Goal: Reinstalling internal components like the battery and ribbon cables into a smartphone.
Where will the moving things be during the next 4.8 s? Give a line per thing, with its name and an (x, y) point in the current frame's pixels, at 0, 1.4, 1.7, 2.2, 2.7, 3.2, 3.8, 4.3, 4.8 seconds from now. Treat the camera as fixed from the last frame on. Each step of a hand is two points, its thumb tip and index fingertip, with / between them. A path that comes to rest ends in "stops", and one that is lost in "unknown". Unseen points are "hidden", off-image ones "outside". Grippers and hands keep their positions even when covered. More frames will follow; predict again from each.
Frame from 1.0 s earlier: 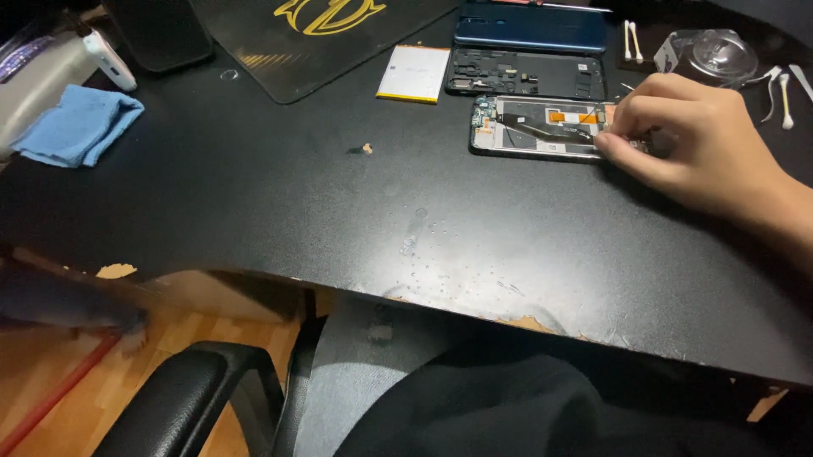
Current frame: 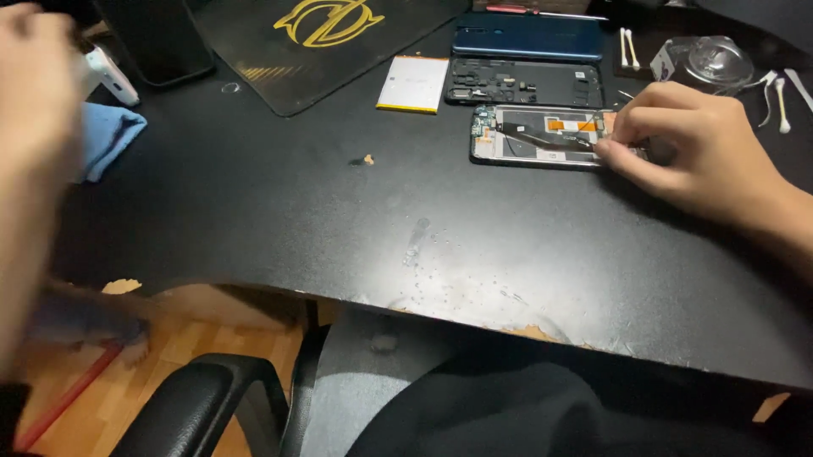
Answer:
white phone battery with yellow edges: (414, 84) (414, 84) (414, 84) (414, 84) (414, 84) (414, 84) (412, 77) (411, 69) (500, 43)
left hand: (58, 24)/(40, 4) (582, 170)/(591, 143) (580, 160)/(577, 119) (578, 169)/(561, 152) (429, 83)/(384, 39) (435, 92)/(389, 48) (436, 97)/(360, 43) (374, 71)/(377, 65) (466, 44)/(465, 25)
right hand: (602, 149)/(626, 156) (647, 119)/(613, 146) (628, 121)/(615, 154) (611, 134)/(623, 159) (656, 97)/(628, 134) (696, 71)/(658, 108) (683, 73)/(652, 114) (677, 77)/(648, 115) (676, 79)/(648, 118)

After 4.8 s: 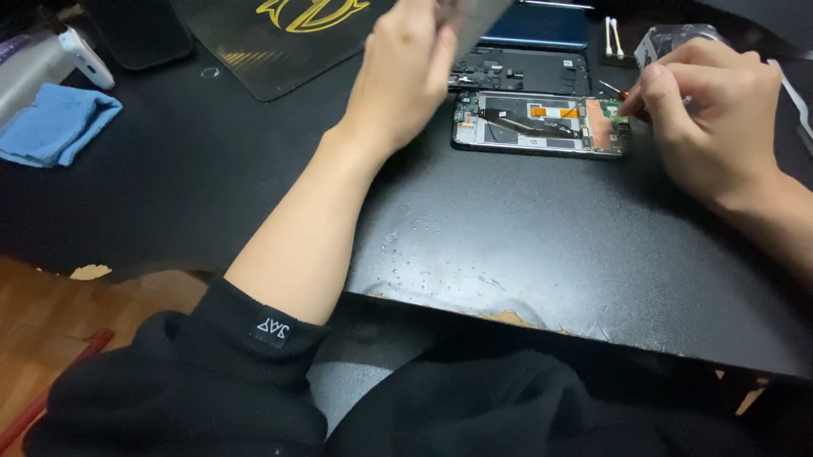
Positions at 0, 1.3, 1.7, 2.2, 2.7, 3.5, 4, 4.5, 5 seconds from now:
white phone battery with yellow edges: (473, 23) (587, 61) (577, 73) (579, 76) (583, 75) (533, 108) (535, 114) (537, 118) (538, 122)
left hand: (447, 30)/(446, 11) (565, 66)/outside (560, 51)/(569, 34) (571, 58)/(563, 45) (495, 16)/(494, 38) (469, 86)/(465, 99) (509, 102)/(467, 99) stops
right hand: (653, 68)/(627, 107) (642, 58)/(629, 68) (621, 75)/(621, 61) (627, 72)/(619, 62) (633, 69)/(635, 56) (570, 104)/(573, 80) (554, 128)/(574, 81) (547, 127)/(562, 102) (558, 131)/(557, 97)

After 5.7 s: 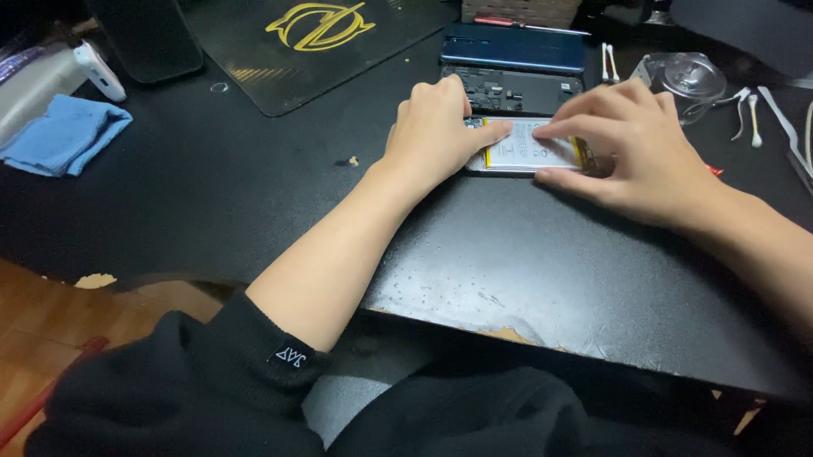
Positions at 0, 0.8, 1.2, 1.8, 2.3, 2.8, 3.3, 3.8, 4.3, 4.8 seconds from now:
white phone battery with yellow edges: (532, 145) (554, 155) stops
left hand: (510, 127)/(465, 118) (556, 173)/(558, 132) (548, 174)/(547, 146) (550, 174)/(548, 144) (558, 177)/(557, 126) (587, 178)/(571, 126) (588, 177)/(572, 122) (586, 178)/(576, 125) (587, 181)/(577, 127) (587, 185)/(577, 131)
right hand: (543, 185)/(536, 141) (611, 110)/(603, 104) (604, 120)/(611, 119) (615, 121)/(600, 118) (594, 136)/(598, 136) (650, 92)/(618, 103) (637, 106)/(604, 115) (640, 96)/(618, 100) (625, 107)/(602, 120) (506, 44)/(558, 72)

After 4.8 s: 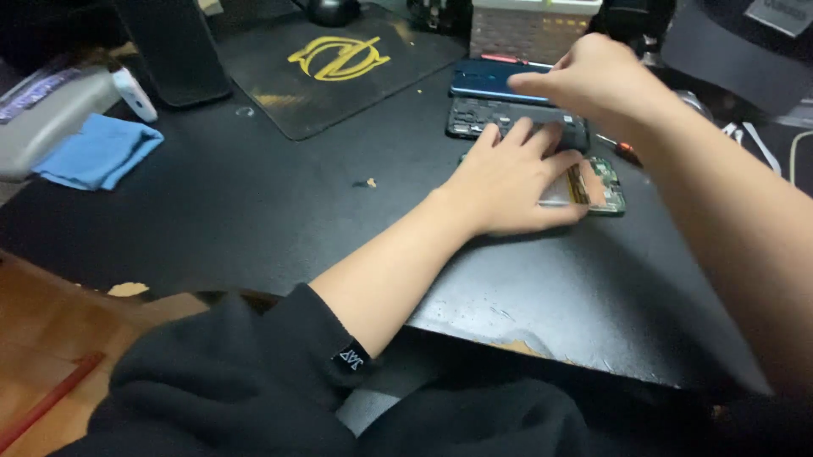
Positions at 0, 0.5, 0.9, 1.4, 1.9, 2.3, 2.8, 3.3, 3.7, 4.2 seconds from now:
dark gray motherboard cover plate: (480, 116) (463, 124) (470, 118) (475, 119) (485, 105) (511, 41) (633, 52) (659, 152) stops
left hand: (585, 211)/(574, 162) (575, 211)/(573, 133) (573, 212)/(573, 136) (573, 213)/(568, 139) (578, 212)/(563, 158) (578, 211)/(573, 158) stops
right hand: (509, 83)/(556, 109) (432, 114)/(522, 69) (439, 99)/(523, 70) (440, 110)/(518, 76) (465, 87)/(504, 73) (525, 21)/(536, 19) (661, 63)/(658, 47) (695, 141)/(663, 118) (672, 141)/(649, 127) (673, 141)/(658, 118)

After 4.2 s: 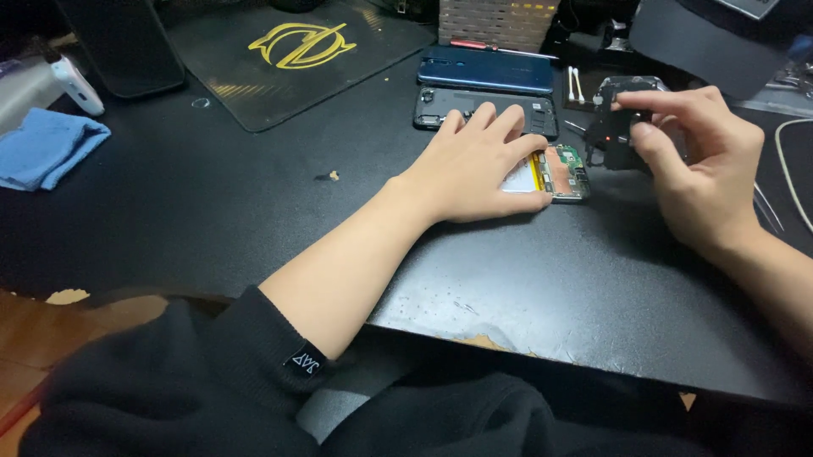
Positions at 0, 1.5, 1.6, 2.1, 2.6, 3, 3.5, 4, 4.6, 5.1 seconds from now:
open smartphone chassis with circuit board: (527, 175) (527, 175) (527, 175) (527, 175) (527, 175) (527, 175) (510, 178) stops
dark gray motherboard cover plate: (619, 137) (591, 135) (586, 140) (573, 152) (622, 134) (614, 168) (623, 178) (632, 188) stops
small phone camera module: hidden hidden hidden hidden hidden hidden hidden (465, 110) (523, 64) (555, 144)
left hand: (549, 200)/(543, 146) (547, 195)/(537, 142) (548, 195)/(537, 143) (550, 195)/(539, 142) (548, 195)/(538, 140) (544, 197)/(536, 143) (550, 204)/(525, 156) stops
right hand: (640, 125)/(625, 102) (606, 147)/(605, 104) (603, 152)/(597, 112) (592, 166)/(586, 123) (633, 124)/(629, 94) (635, 146)/(603, 135) (601, 118)/(594, 114) (470, 108)/(463, 106) (525, 63)/(524, 65) (564, 144)/(555, 139)

